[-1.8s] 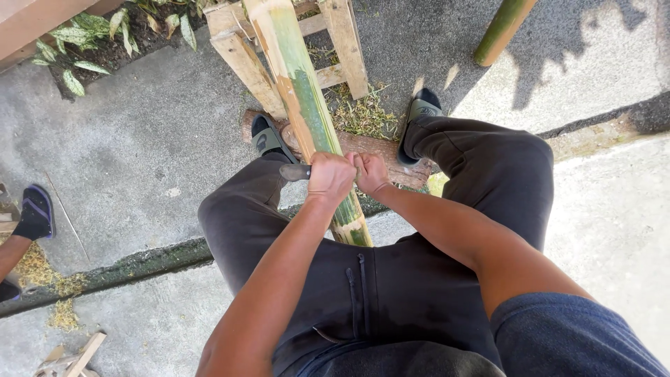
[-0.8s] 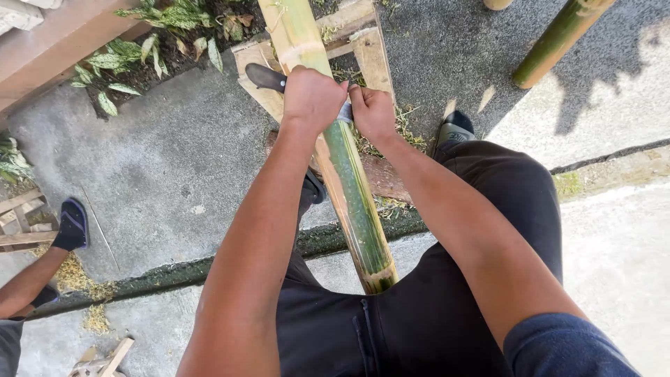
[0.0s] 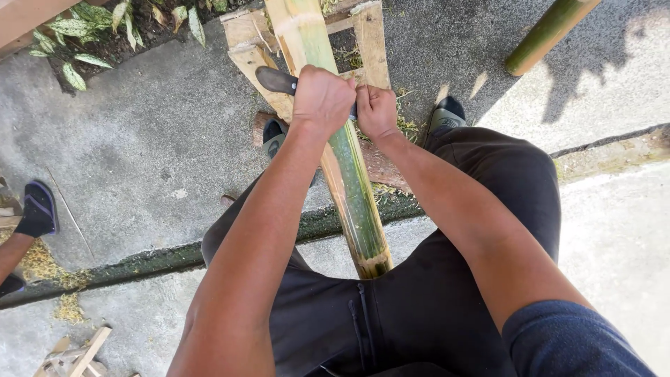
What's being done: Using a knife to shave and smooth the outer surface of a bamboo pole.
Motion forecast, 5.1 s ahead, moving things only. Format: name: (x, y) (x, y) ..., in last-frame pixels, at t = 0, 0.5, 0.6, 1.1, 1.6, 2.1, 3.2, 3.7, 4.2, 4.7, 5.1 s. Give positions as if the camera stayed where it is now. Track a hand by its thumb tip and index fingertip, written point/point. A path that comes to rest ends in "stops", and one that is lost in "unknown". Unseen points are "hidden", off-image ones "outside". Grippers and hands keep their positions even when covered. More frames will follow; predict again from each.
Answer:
knife with dark handle: (320, 96) (328, 127) (329, 131) (337, 183) (331, 199) (308, 86) (316, 140) (319, 178) (325, 202) (329, 209) (314, 121)
left hand: (350, 88)/(332, 108) (355, 116)/(337, 133) (356, 121)/(336, 138) (361, 170)/(345, 184) (359, 184)/(339, 203) (340, 69)/(312, 92) (348, 115)/(325, 136) (351, 158)/(328, 173) (355, 183)/(334, 199) (357, 189)/(337, 208) (352, 116)/(325, 134)
right hand: (361, 84)/(363, 104) (364, 110)/(365, 128) (365, 115)/(366, 133) (369, 162)/(372, 177) (373, 177)/(374, 186) (347, 58)/(355, 86) (355, 106)/(360, 126) (358, 148)/(363, 163) (361, 174)/(366, 186) (365, 175)/(372, 188) (354, 117)/(353, 138)

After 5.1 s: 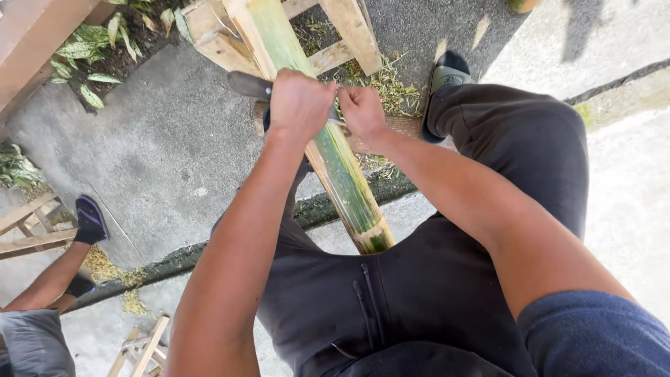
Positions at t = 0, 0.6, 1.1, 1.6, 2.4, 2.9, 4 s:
knife with dark handle: (299, 102) (311, 126) (316, 142) (323, 149) (334, 178) (342, 192) (325, 131)
left hand: (335, 89)/(311, 112) (340, 107)/(321, 131) (342, 124)/(327, 145) (348, 132)/(331, 149) (357, 159)/(338, 174) (364, 172)/(345, 187) (352, 120)/(336, 140)
right hand: (340, 92)/(342, 114) (347, 108)/(350, 122) (350, 123)/(351, 134) (353, 129)/(357, 141) (361, 156)/(361, 165) (367, 170)/(371, 180) (356, 120)/(364, 135)

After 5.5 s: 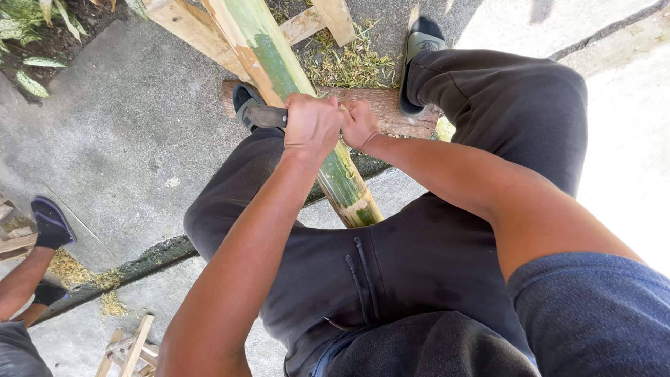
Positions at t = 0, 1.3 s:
knife with dark handle: (309, 121) (326, 149)
left hand: (332, 106)/(318, 123) (349, 130)/(334, 148)
right hand: (337, 104)/(341, 118) (349, 129)/(356, 144)

